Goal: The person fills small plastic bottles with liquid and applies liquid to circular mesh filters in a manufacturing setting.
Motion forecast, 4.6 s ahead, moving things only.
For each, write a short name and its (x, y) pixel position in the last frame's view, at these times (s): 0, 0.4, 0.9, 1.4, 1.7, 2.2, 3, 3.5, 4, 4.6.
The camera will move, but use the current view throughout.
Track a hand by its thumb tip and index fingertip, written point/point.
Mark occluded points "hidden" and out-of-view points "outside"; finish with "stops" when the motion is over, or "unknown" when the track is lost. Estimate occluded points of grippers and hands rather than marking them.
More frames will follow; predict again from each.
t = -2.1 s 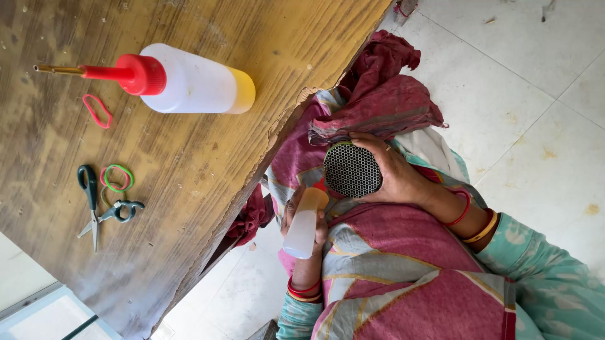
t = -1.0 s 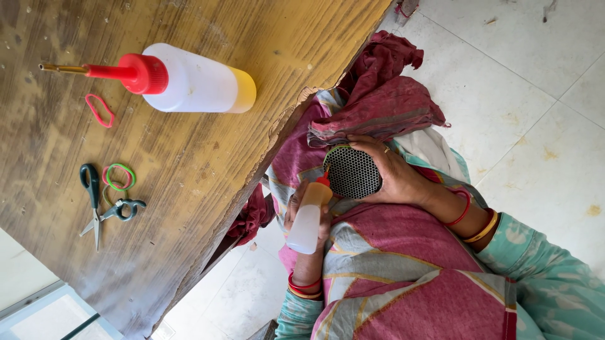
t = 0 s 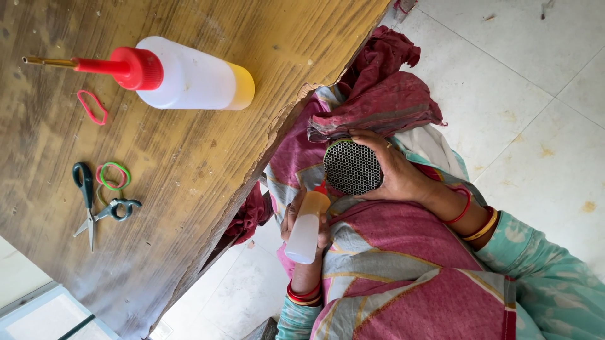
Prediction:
squeeze bottle with red cap: (307, 226) (308, 224) (308, 223) (309, 225) (310, 226) (310, 228) (306, 233) (320, 224) (317, 223) (308, 222)
left hand: (319, 211)/(300, 191) (322, 210)/(304, 191) (321, 208)/(303, 190) (321, 210)/(304, 191) (324, 209)/(304, 191) (324, 212)/(308, 196) (322, 218)/(304, 197) (336, 208)/(311, 189) (332, 206)/(312, 191) (324, 210)/(308, 188)

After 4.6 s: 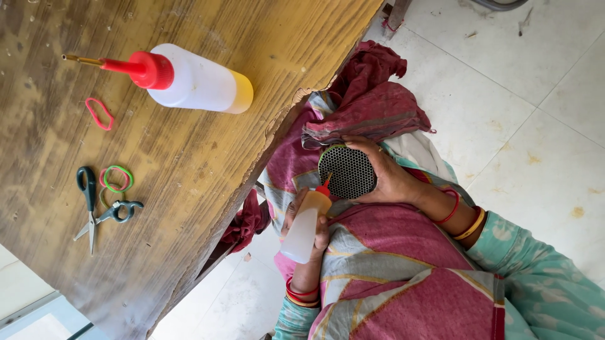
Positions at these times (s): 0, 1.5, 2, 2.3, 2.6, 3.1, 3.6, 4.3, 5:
round honeycomb mesh filter: (348, 172) (359, 158) (392, 132) (406, 119) (416, 117) (405, 120) (399, 124) (402, 130) (387, 144)
squeeze bottle with red cap: (305, 225) (274, 210) (295, 193) (296, 188) (294, 184) (299, 213) (333, 211) (271, 183) (305, 200)
left hand: (322, 213)/(306, 192) (271, 209)/(291, 190) (286, 191)/(319, 186) (287, 185)/(323, 180) (287, 183)/(327, 174) (325, 211)/(310, 164) (354, 186)/(320, 158) (271, 183)/(303, 159) (335, 188)/(313, 148)
right hand: (351, 201)/(350, 144) (353, 194)/(375, 126) (366, 167)/(440, 95) (367, 153)/(469, 79) (375, 152)/(484, 76) (369, 157)/(462, 80) (364, 157)/(455, 88) (370, 161)/(461, 97) (360, 174)/(427, 118)

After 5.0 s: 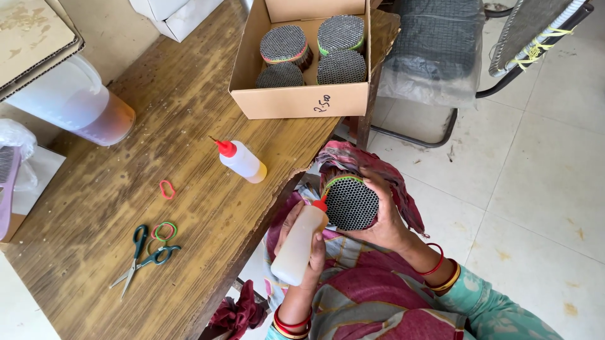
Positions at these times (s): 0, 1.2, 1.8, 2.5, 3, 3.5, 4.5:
round honeycomb mesh filter: (351, 202) (348, 206) (347, 208) (385, 168) (386, 168) (385, 170) (378, 174)
squeeze bottle with red cap: (301, 243) (313, 248) (307, 253) (278, 244) (281, 245) (287, 243) (288, 246)
left hand: (321, 231)/(305, 207) (330, 229)/(308, 208) (327, 240)/(311, 216) (277, 241)/(298, 224) (282, 241)/(302, 225) (288, 241)/(306, 226) (289, 244)/(308, 227)
right hand: (339, 229)/(367, 181) (340, 235)/(363, 184) (338, 238)/(361, 185) (361, 195)/(417, 148) (363, 196)/(420, 150) (362, 200)/(417, 152) (358, 204)/(407, 155)

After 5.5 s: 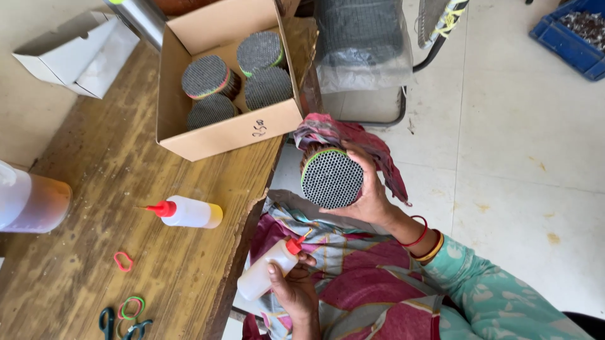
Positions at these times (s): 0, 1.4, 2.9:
round honeycomb mesh filter: (332, 178) (313, 191) (311, 196)
squeeze bottle with red cap: (268, 269) (314, 263) (330, 266)
left hand: (267, 267)/(287, 243) (334, 246)/(309, 224) (345, 243)/(317, 226)
right hand: (322, 210)/(353, 153) (315, 220)/(328, 167) (314, 225)/(322, 175)

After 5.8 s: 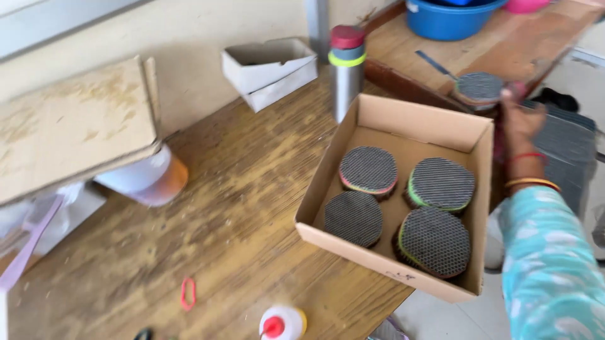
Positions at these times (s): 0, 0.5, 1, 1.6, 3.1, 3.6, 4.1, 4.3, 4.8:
round honeycomb mesh filter: (478, 91) (456, 149) stops
squeeze bottle with red cap: hidden outside outside outside (201, 263) (239, 236) (219, 262) (218, 272) (187, 316)
dark red cloth rag: hidden (504, 222) outside outside (226, 156) (165, 258) (210, 195) (227, 217) (218, 249)
right hand: (503, 99)/(534, 97) (517, 268)/(523, 251) outside outside (250, 125)/(255, 118) (211, 220)/(215, 209) (233, 166)/(256, 154) (257, 185)/(252, 166) (249, 246)/(214, 253)

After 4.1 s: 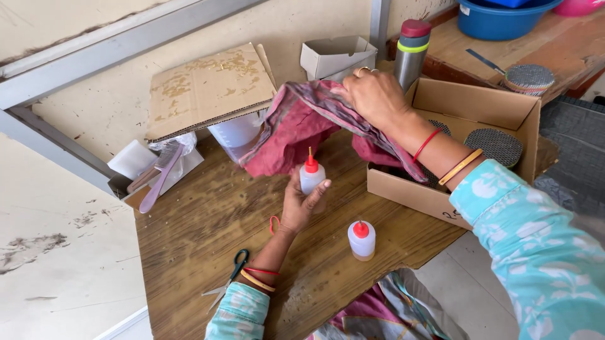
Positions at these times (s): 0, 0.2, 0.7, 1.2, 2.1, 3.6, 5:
squeeze bottle with red cap: (312, 178) (305, 190) (305, 202) stops
squeeze bottle with red cap: (361, 240) (361, 240) (361, 240) (361, 240) (361, 240) (350, 195) (343, 188)
dark red cloth rag: (312, 123) (325, 140) (345, 137) stops
left hand: (328, 184)/(318, 172) (320, 192)/(308, 179) (316, 194)/(290, 153) (319, 153)/(336, 154) (332, 166)/(333, 158) (317, 142)/(318, 119) (350, 163)/(349, 149)
right hand: (335, 100)/(353, 93) (353, 115)/(351, 101) (375, 130)/(332, 149) (388, 152)/(321, 160) (396, 165)/(315, 168) (346, 185)/(341, 172) (341, 176)/(340, 163)

